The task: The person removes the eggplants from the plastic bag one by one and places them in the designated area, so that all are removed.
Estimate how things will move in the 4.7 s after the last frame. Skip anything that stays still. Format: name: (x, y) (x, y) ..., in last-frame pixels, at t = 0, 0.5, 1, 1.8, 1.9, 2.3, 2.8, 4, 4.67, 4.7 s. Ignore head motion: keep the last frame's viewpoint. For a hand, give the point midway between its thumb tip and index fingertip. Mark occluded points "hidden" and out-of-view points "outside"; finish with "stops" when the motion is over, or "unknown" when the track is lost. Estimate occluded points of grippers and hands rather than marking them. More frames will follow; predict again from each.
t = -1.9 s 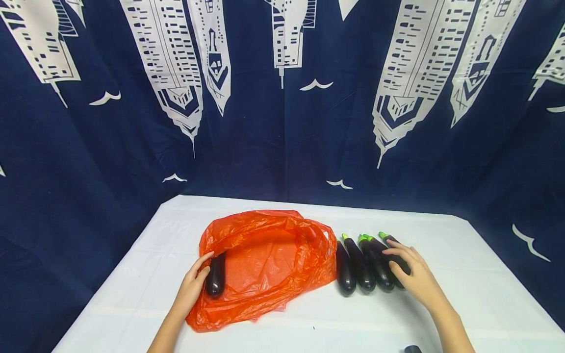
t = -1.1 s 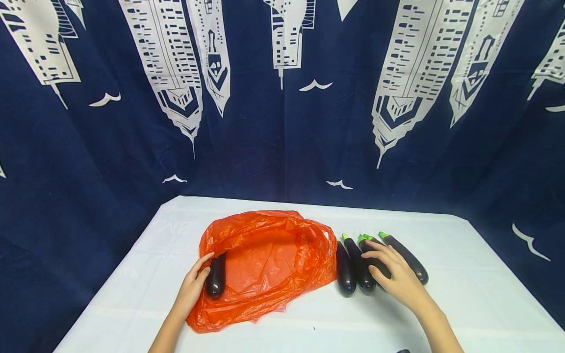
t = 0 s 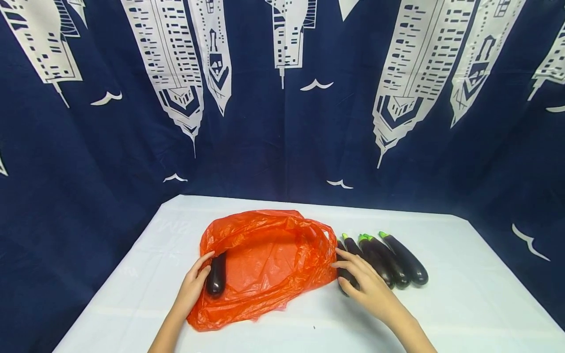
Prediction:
right hand: (340, 274) (323, 280) (303, 284) (268, 280) (264, 280) (248, 277) (227, 278) (216, 281) (219, 285) (219, 285)

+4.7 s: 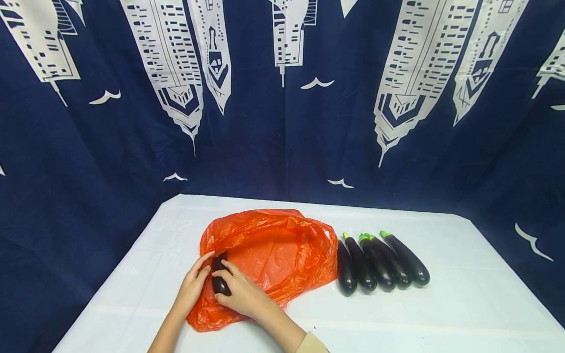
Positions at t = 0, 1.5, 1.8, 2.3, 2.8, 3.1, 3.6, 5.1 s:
dark purple eggplant with green stem: (220, 271) (240, 274) (245, 274) (254, 275) (265, 275) (274, 277) (290, 276) (351, 251)
right hand: (219, 285) (241, 291) (245, 293) (255, 294) (269, 297) (277, 298) (293, 298) (353, 268)

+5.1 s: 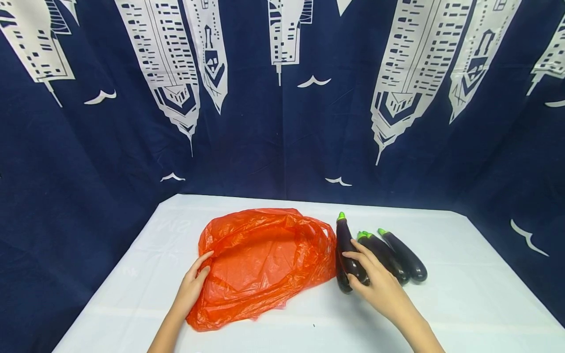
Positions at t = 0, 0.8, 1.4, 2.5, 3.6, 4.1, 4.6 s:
dark purple eggplant with green stem: (349, 249) (383, 238) (403, 239) (421, 246) (432, 248) stops
right hand: (351, 266) (389, 248) (409, 246) (430, 254) (428, 256) (418, 251) (400, 243)

